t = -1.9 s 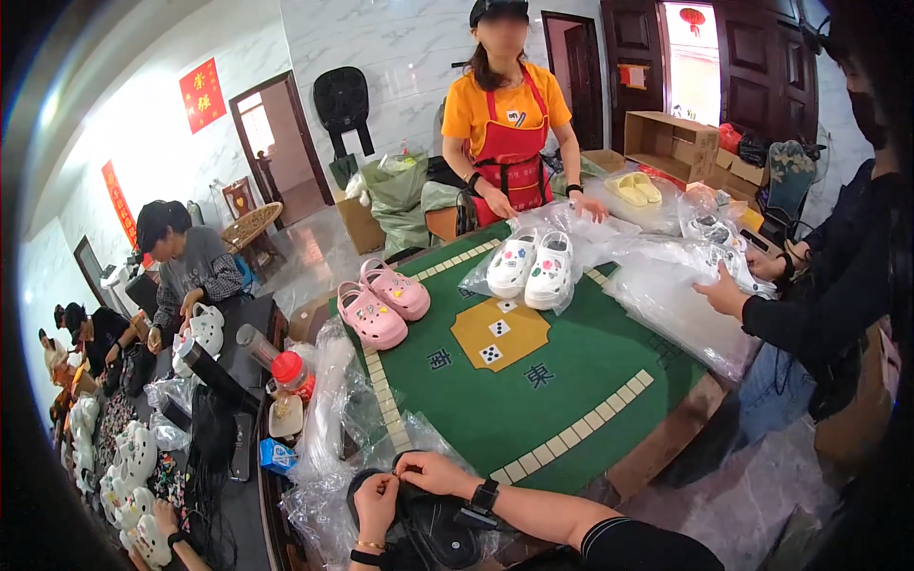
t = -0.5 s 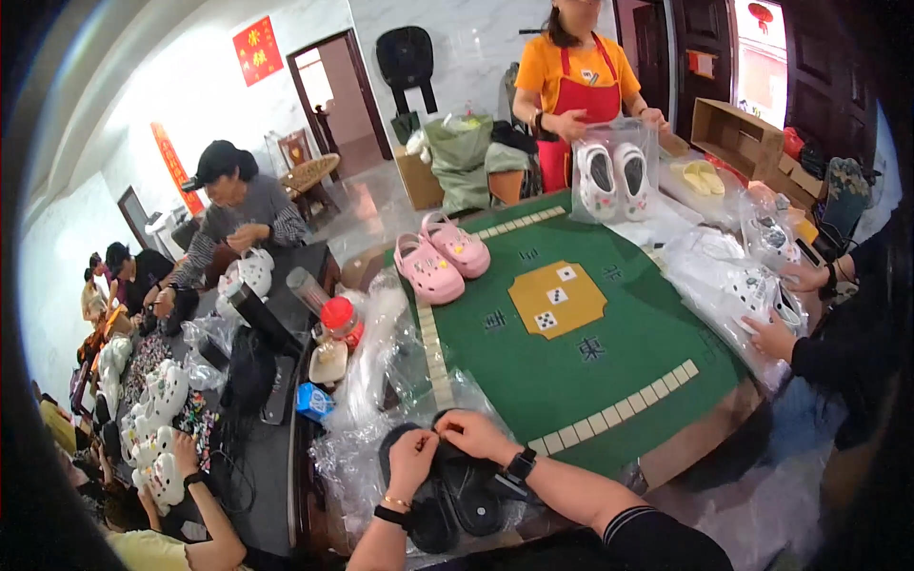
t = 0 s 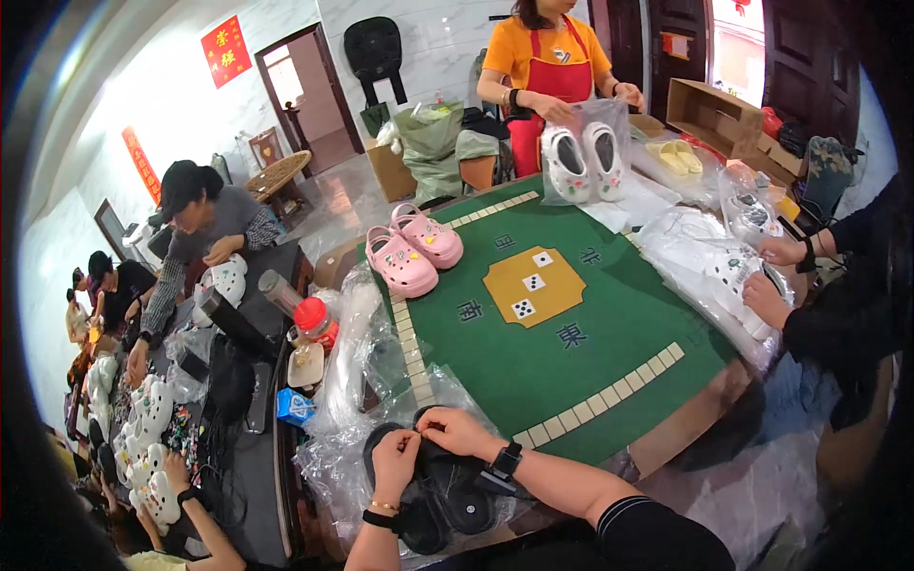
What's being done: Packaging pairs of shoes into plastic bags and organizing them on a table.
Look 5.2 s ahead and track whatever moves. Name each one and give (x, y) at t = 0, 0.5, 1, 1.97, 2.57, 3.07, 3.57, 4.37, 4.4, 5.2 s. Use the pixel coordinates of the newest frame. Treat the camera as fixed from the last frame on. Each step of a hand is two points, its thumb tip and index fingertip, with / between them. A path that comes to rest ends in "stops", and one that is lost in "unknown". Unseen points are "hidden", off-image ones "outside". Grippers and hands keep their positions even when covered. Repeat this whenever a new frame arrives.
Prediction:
pair of black slide sandals: (431, 490) (431, 490) (431, 490) (431, 490) (431, 490) (431, 490) (426, 481) (512, 366) (529, 355) (621, 340)
stack of clear plastic bags: (360, 478) (360, 478) (360, 478) (360, 478) (360, 478) (360, 478) (360, 478) (360, 478) (360, 478) (440, 475)
left hand: (416, 438)/(413, 436) (412, 439)/(408, 437) (412, 439)/(408, 438) (415, 439)/(412, 437) (421, 430)/(421, 429) (385, 446)/(366, 422) (373, 493)/(352, 469) (400, 503)/(394, 481) (400, 502)/(392, 480) (399, 510)/(384, 482)
right hand: (425, 433)/(422, 428) (422, 434)/(421, 429) (422, 435)/(421, 431) (425, 434)/(424, 430) (432, 420)/(431, 419) (465, 336)/(465, 337) (430, 499)/(451, 478) (523, 371)/(532, 368) (540, 360)/(550, 357) (455, 462)/(446, 442)

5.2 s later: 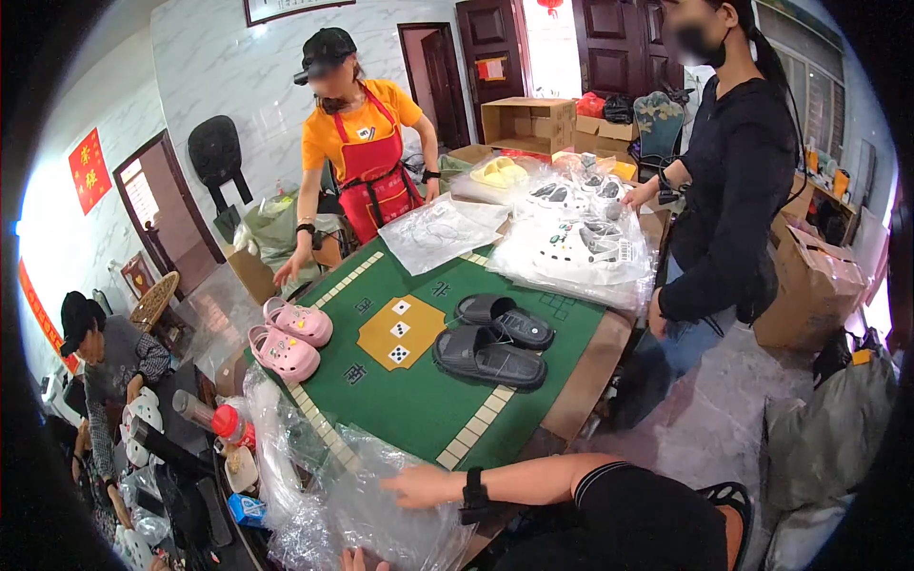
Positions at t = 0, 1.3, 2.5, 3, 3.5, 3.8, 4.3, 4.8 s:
stack of clear plastic bags: (386, 507) (343, 534) (364, 523) (313, 492) (342, 494) (392, 511) stops
left hand: (385, 565)/(358, 547) outside outside (323, 565)/(273, 559) (323, 558)/(317, 554) (366, 563)/(324, 555) (357, 562)/(310, 551) (389, 566)/(354, 554)
right hand: (402, 501)/(387, 487) (411, 465)/(413, 436) (431, 457)/(435, 457) (427, 433)/(418, 423) (435, 428)/(438, 427) (458, 444)/(464, 438) (444, 419)/(440, 397) (419, 449)/(407, 436)

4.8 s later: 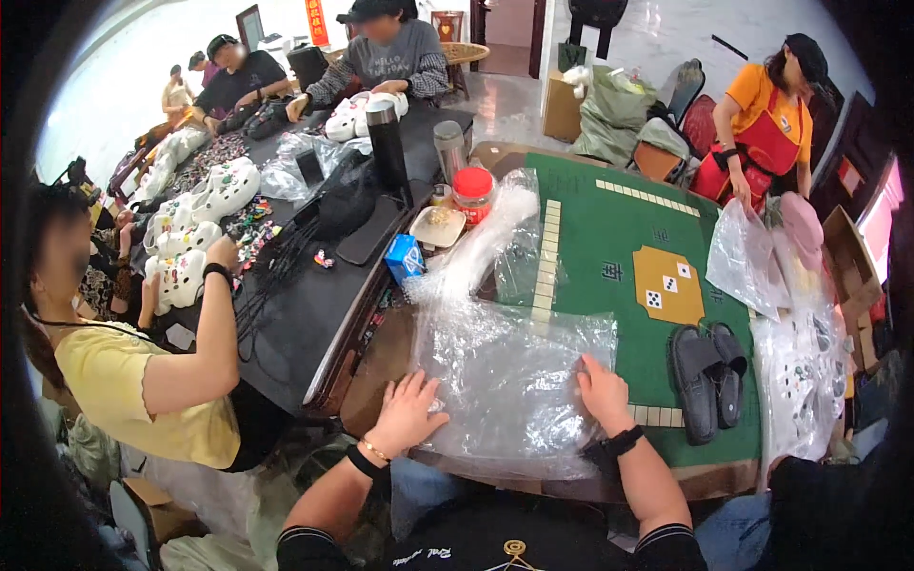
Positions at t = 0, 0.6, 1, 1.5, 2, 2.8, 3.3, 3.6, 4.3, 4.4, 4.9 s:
bundle of white plastic ties: (478, 246) (499, 234) (483, 242) (475, 238) (477, 250) stops
left hand: (445, 417)/(436, 380) (467, 298)/(462, 282) (464, 302)/(433, 285) (415, 253)/(416, 245) (465, 350)/(464, 311) (470, 394)/(470, 354) (461, 437)/(458, 394) (455, 446)/(450, 406) (369, 267)/(338, 232) (368, 267)/(338, 233) (357, 276)/(326, 240)
right hand: (582, 377)/(586, 359) (581, 378)/(587, 360) (570, 379)/(577, 366) (569, 379)/(573, 369) (577, 377)/(583, 358) (567, 351)/(577, 328) (598, 372)/(608, 351) (601, 377)/(612, 356) (605, 383)/(613, 364) stops

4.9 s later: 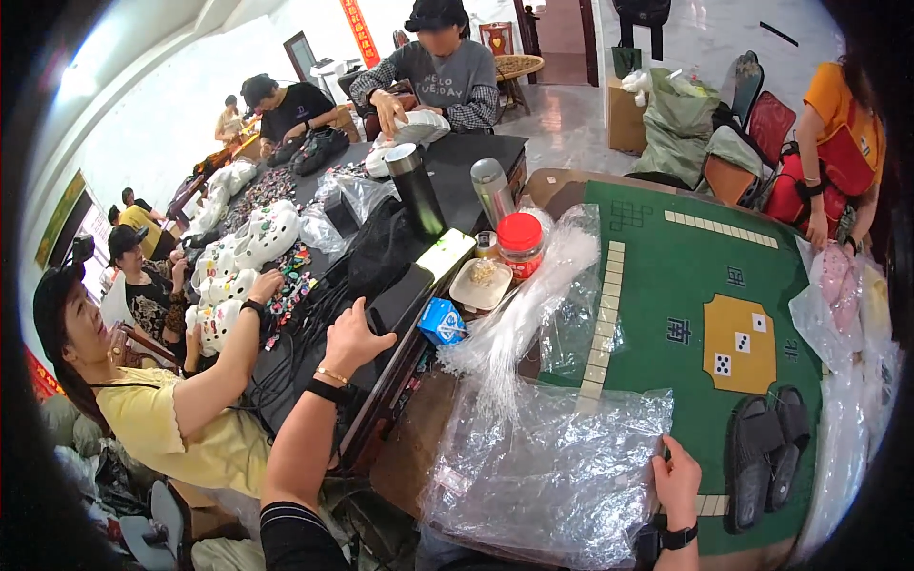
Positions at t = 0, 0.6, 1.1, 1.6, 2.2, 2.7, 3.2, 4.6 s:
left hand: (391, 337)/(359, 297) (383, 347)/(354, 308) (382, 352)/(352, 312) (381, 352)/(351, 312) (363, 379)/(333, 332) (324, 486)/(307, 440) (341, 500)/(336, 457) (253, 405)/(264, 396)
right hand: (657, 462)/(668, 439) (656, 462)/(668, 438) (658, 462)/(669, 440) (658, 462)/(669, 440) (657, 456)/(668, 434) (658, 443)/(668, 423) (660, 441)/(669, 421) (671, 439)/(679, 416)

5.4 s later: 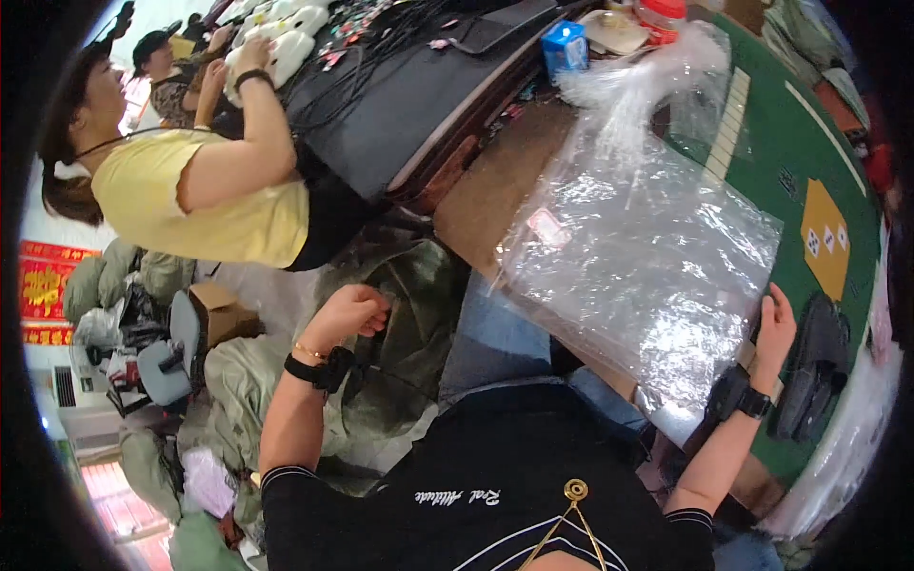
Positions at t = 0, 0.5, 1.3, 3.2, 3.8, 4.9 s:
pair of white slide sandals: hidden hidden hidden (724, 402) (678, 308) (726, 324)
clear plastic shoe bag: hidden hidden hidden (703, 380) (694, 286) (733, 304)
right hand: (768, 298)/(774, 284) (748, 289)/(749, 280) (750, 296)/(754, 289) (764, 286)/(765, 278) (764, 323)/(771, 311) (772, 350)/(777, 345)

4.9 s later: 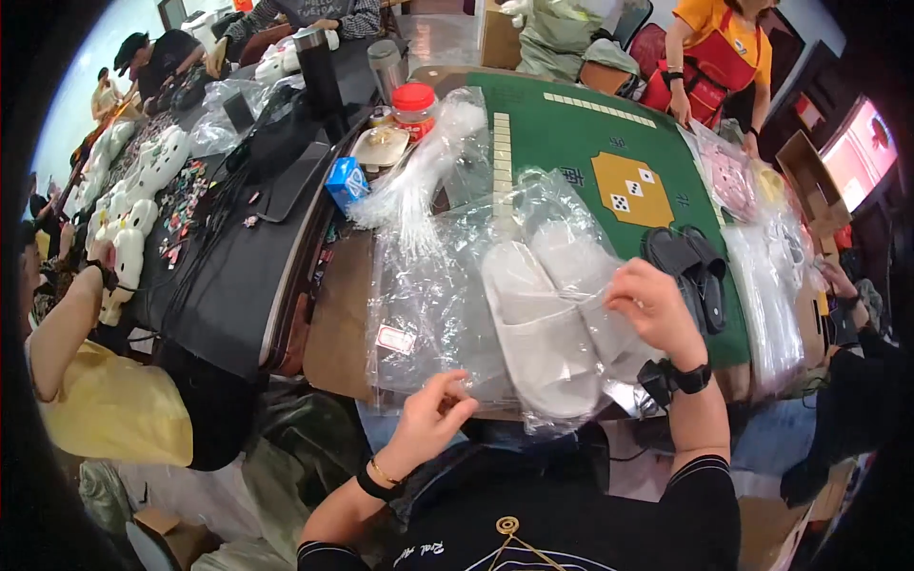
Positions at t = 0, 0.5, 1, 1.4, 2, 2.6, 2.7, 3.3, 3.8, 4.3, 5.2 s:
pair of white slide sandals: (564, 317) (532, 356) (486, 331) (496, 334) (495, 328) (500, 332) (494, 331) (453, 294) (398, 322) (403, 322) (500, 317)
clear plastic shoe bag: (564, 300) (517, 331) (488, 303) (502, 304) (504, 292) (501, 291) (500, 291) (503, 278) (502, 282) (522, 281) (547, 304)
left hand: (472, 406)/(464, 374) (367, 311)/(365, 286) (392, 337)/(402, 322) (439, 357)/(458, 339) (481, 346)/(489, 322) (486, 341)/(491, 327) (480, 341)/(484, 326) (424, 318)/(426, 306) (350, 327)/(345, 316) (379, 329)/(376, 324) (460, 298)/(445, 287)
right hand: (615, 305)/(615, 299) (613, 298)/(604, 297) (571, 275)/(566, 249) (588, 315)/(594, 303) (569, 321)/(575, 321) (591, 239)/(590, 244) (598, 244)/(599, 258) (593, 246)/(594, 255) (587, 235)/(595, 240) (598, 242)/(606, 251) (572, 305)/(574, 308)

